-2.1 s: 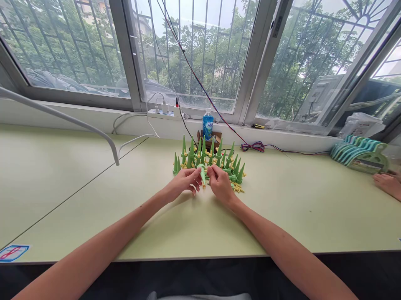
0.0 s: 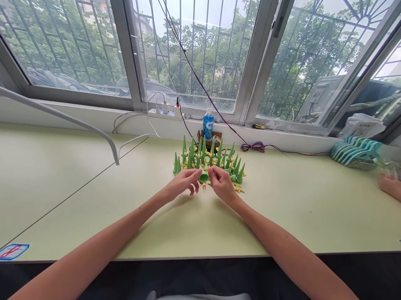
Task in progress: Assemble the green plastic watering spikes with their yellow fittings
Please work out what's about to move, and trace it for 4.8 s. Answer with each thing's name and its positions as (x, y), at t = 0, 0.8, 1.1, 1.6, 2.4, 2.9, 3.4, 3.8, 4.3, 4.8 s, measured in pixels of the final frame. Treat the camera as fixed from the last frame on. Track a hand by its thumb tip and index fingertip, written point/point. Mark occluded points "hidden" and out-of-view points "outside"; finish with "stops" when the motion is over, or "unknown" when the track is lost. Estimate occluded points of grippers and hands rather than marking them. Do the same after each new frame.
left hand: (204, 172)/(202, 182) (206, 177)/(204, 174) (205, 170)/(200, 177) (205, 170)/(204, 184) (207, 179)/(206, 173) (207, 174)/(201, 173) (203, 164)/(206, 182) (203, 168)/(204, 179) (208, 181)/(206, 180) (207, 180)/(204, 176)

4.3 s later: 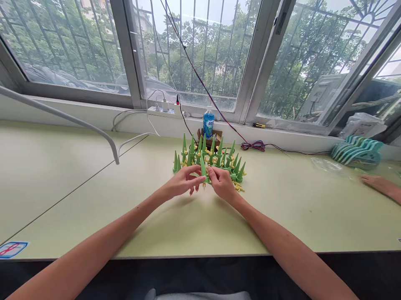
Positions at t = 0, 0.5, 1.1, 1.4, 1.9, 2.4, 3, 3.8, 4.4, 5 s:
left hand: (208, 180)/(206, 179) (207, 178)/(204, 175) (207, 178)/(203, 176) (207, 178)/(203, 177) (207, 177)/(206, 175) (205, 177)/(205, 175) (205, 177)/(203, 179) (205, 177)/(207, 174) (203, 168)/(202, 170) (207, 169)/(204, 174)

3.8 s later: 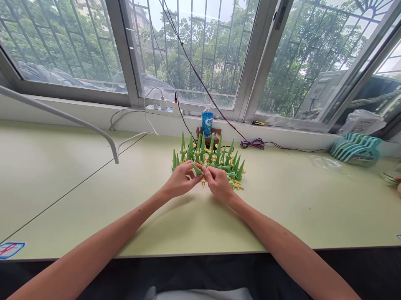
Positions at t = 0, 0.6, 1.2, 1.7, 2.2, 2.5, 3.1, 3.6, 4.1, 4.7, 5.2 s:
green plastic watering spike: (198, 170) (201, 170) (202, 173) (203, 177) (205, 178) (204, 178) (204, 176) (203, 171) (203, 171) (205, 176) (205, 173)
left hand: (204, 175)/(205, 173) (202, 166)/(201, 168) (206, 167)/(203, 173) (206, 173)/(203, 168) (208, 175)/(204, 166) (207, 174)/(204, 167) (209, 174)/(205, 166) (198, 160)/(200, 184) (201, 163)/(206, 187) (206, 171)/(203, 181) (209, 178)/(203, 180)
right hand: (203, 168)/(209, 181) (206, 166)/(210, 179) (206, 167)/(212, 178) (208, 166)/(211, 179) (208, 165)/(212, 179) (208, 165)/(212, 180) (209, 164)/(212, 181) (209, 162)/(212, 175) (209, 165)/(212, 177) stops

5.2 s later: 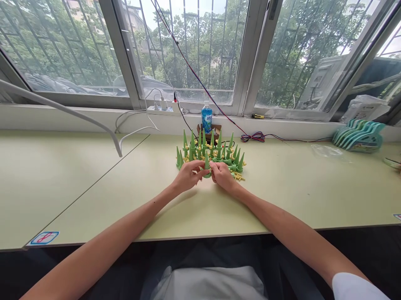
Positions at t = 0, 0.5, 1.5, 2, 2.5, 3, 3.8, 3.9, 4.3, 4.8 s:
left hand: (211, 171)/(206, 173) (211, 172)/(208, 173) (211, 172)/(206, 174) (210, 169)/(206, 173) (208, 164)/(207, 169) stops
right hand: (209, 162)/(215, 175) (209, 162)/(214, 175) (208, 162)/(213, 174) (209, 163)/(214, 173) (202, 168)/(214, 175) (200, 170)/(214, 175) stops

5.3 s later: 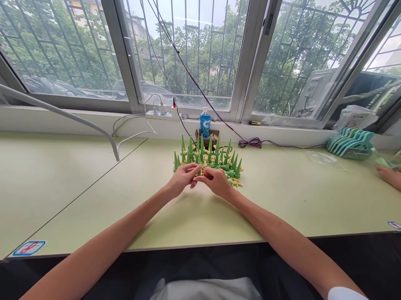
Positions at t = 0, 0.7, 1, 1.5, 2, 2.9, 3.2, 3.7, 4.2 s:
green plastic watering spike: (201, 173) (191, 189) stops
small yellow valve fitting: (202, 172) (196, 186) stops
left hand: (204, 166)/(203, 173) (198, 175)/(196, 175) (194, 174)/(194, 174) (199, 169)/(197, 174) (199, 170)/(198, 175) (203, 177)/(202, 178) (202, 176)/(204, 179) (201, 173)/(201, 178) (198, 171)/(197, 176)
right hand: (196, 177)/(210, 181) (205, 173)/(206, 175) (203, 177)/(203, 178) (204, 179)/(199, 178) (204, 180)/(201, 181) (204, 170)/(202, 173) stops

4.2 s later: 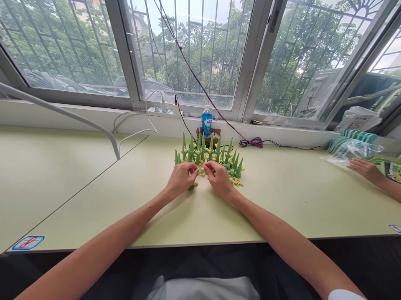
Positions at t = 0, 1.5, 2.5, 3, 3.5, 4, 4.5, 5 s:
green plastic watering spike: (191, 187) (192, 174) (192, 171) stops

